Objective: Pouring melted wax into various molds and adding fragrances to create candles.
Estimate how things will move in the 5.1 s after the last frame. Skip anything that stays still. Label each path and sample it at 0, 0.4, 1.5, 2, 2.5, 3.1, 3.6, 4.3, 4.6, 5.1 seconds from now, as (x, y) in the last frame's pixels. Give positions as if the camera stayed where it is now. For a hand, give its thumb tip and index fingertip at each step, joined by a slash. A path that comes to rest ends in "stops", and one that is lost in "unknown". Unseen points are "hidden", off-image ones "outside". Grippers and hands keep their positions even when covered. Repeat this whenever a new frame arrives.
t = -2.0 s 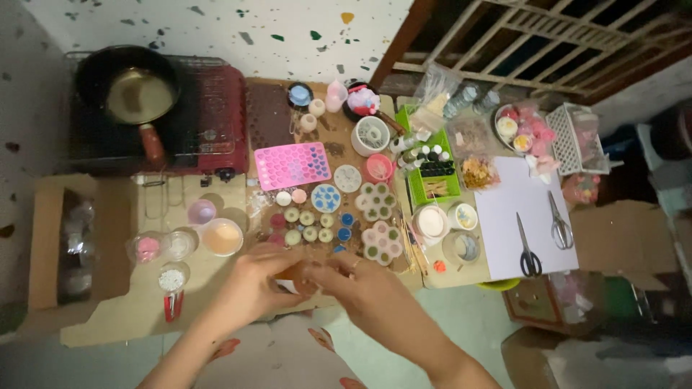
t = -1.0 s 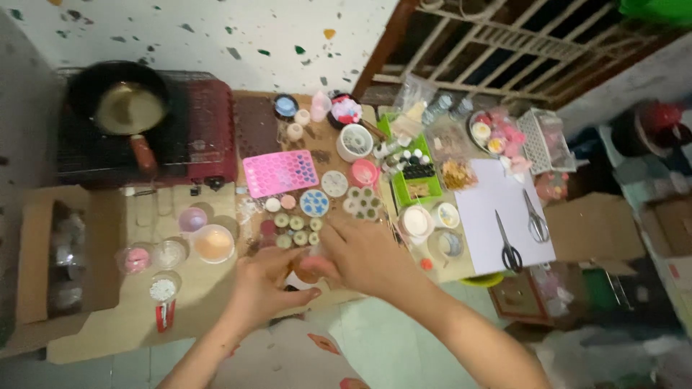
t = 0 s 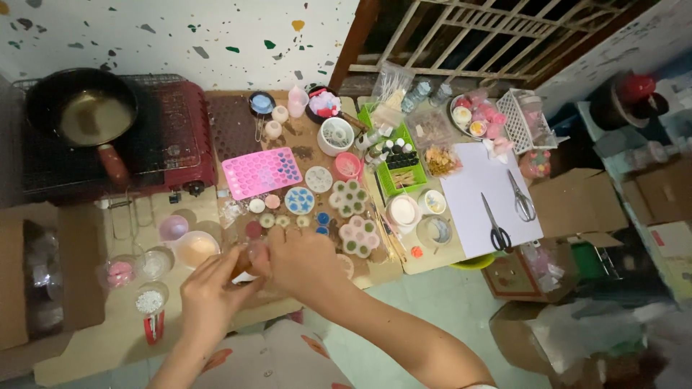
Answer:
amber fragrance bottle with white label: (247, 265) (264, 258) (196, 271) (186, 269) (163, 255) (156, 280) stops
small metal spoon: hidden hidden hidden (383, 224) (400, 210) (224, 247) (220, 249) stops
left hand: (256, 279)/(241, 245) (277, 271)/(248, 237) (223, 286)/(191, 259) (206, 288)/(177, 260) (186, 277)/(147, 256) (151, 283)/(155, 290) (159, 281)/(155, 290) (158, 276)/(151, 285) stops
right hand: (262, 244)/(279, 244) (344, 225)/(331, 229) (388, 245)/(392, 241) (380, 246)/(384, 245) (414, 207)/(415, 205) (253, 231)/(245, 234) (252, 234)/(241, 238) stops

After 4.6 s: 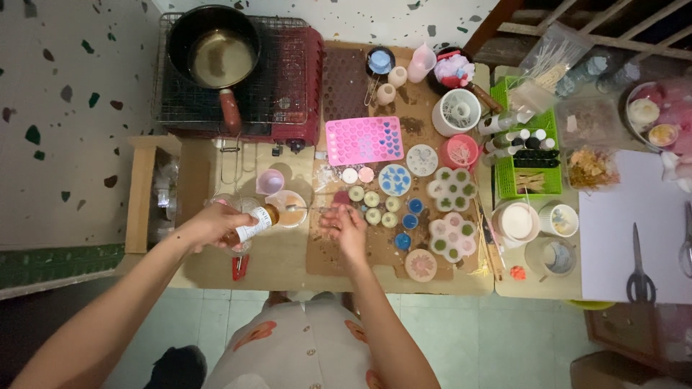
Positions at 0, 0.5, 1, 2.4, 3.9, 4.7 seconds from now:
amber fragrance bottle with white label: (255, 223) (256, 224) (257, 225) (301, 244) (495, 172) (495, 172)
small metal spoon: (310, 207) (309, 208) (310, 209) hidden (298, 202) (291, 201)
left hand: (254, 221)/(248, 228) (255, 223)/(247, 227) (256, 226)/(249, 229) (305, 267)/(302, 224) unknown
right hand: (345, 206)/(335, 204) (343, 203)/(333, 203) (344, 204)/(333, 203) (321, 231)/(324, 223) (352, 212)/(357, 185) (291, 215)/(292, 213)

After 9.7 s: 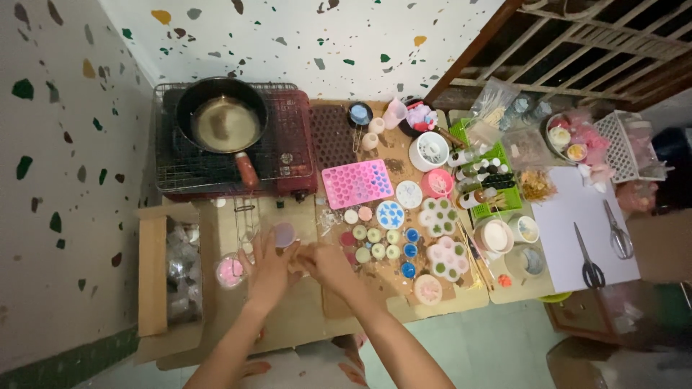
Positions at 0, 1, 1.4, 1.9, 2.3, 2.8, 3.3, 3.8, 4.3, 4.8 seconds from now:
translucent pouring cup with spout: (296, 260) (296, 260) (305, 263) (308, 263) (426, 299) (463, 313) (461, 311) (461, 310) (460, 304) (469, 316)
left hand: (297, 276)/(297, 247) (274, 278)/(268, 253) (296, 315)/(291, 299) (312, 305)/(289, 274) (313, 324)/(307, 304) (356, 333)/(360, 316) (350, 331)/(353, 320) (349, 332)/(354, 319) (347, 331)/(351, 319) (377, 335)/(376, 313)
right hand: (304, 264)/(306, 264) (308, 224)/(308, 216) (311, 285)/(313, 248) (318, 282)/(324, 268) (430, 314)/(434, 306) (468, 318)/(474, 312) (463, 314)/(468, 306) (463, 314)/(467, 305) (462, 309)/(466, 299) (475, 321)/(476, 319)

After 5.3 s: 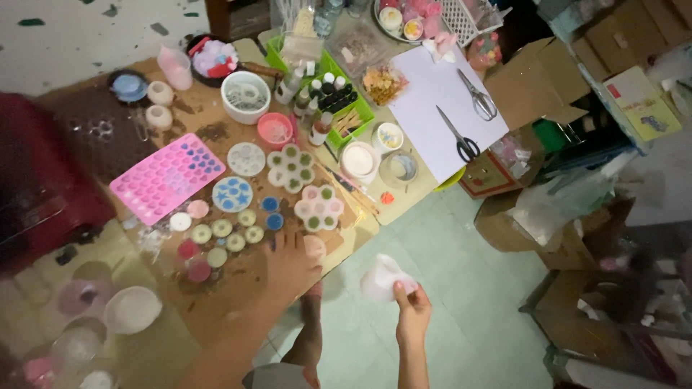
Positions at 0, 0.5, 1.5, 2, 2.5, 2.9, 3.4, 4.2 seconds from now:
translucent pouring cup with spout: (384, 281) (391, 287) (383, 283) (381, 282) (376, 283) (368, 280) (306, 280) (268, 286)
round peach flower mold: (311, 251) (310, 252) (305, 263) (280, 274) (254, 265) stops
left hand: (318, 266)/(299, 235) (320, 266)/(303, 239) (314, 281)/(297, 249) (291, 293)/(268, 261) (269, 278)/(240, 249) (270, 275)/(240, 250) (250, 284)/(217, 256) (198, 294)/(193, 279)
right hand: (397, 286)/(397, 281) (406, 289)/(407, 284) (398, 285)/(399, 282) (396, 285)/(397, 281) (391, 285)/(392, 282) (382, 284)/(384, 279) (314, 280)/(317, 269) (272, 284)/(273, 279)

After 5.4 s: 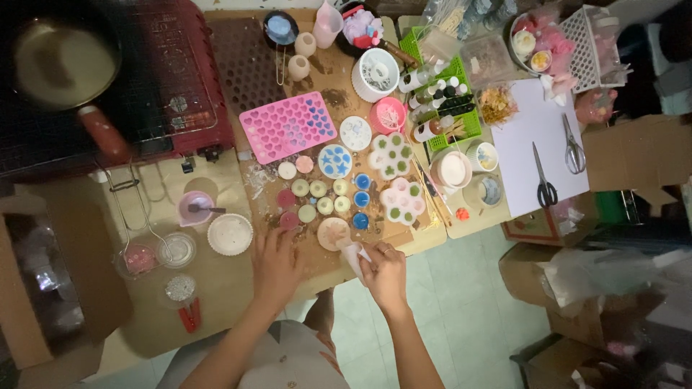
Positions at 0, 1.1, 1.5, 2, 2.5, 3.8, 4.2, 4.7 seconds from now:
translucent pouring cup with spout: (355, 257) (363, 252) (362, 251) (361, 250) (362, 249) (379, 253) (367, 243) (365, 241)
left hand: (298, 249)/(297, 232) (295, 249)/(293, 233) (295, 248)/(293, 233) (297, 248)/(294, 234) (297, 249)/(295, 234) (316, 265)/(312, 247) stops
right hand: (361, 258)/(359, 250) (364, 249)/(366, 244) (362, 248)/(365, 244) (363, 248)/(366, 242) (364, 246)/(366, 239) (384, 250)/(389, 247) (369, 241)/(373, 235) (368, 240)/(370, 234)

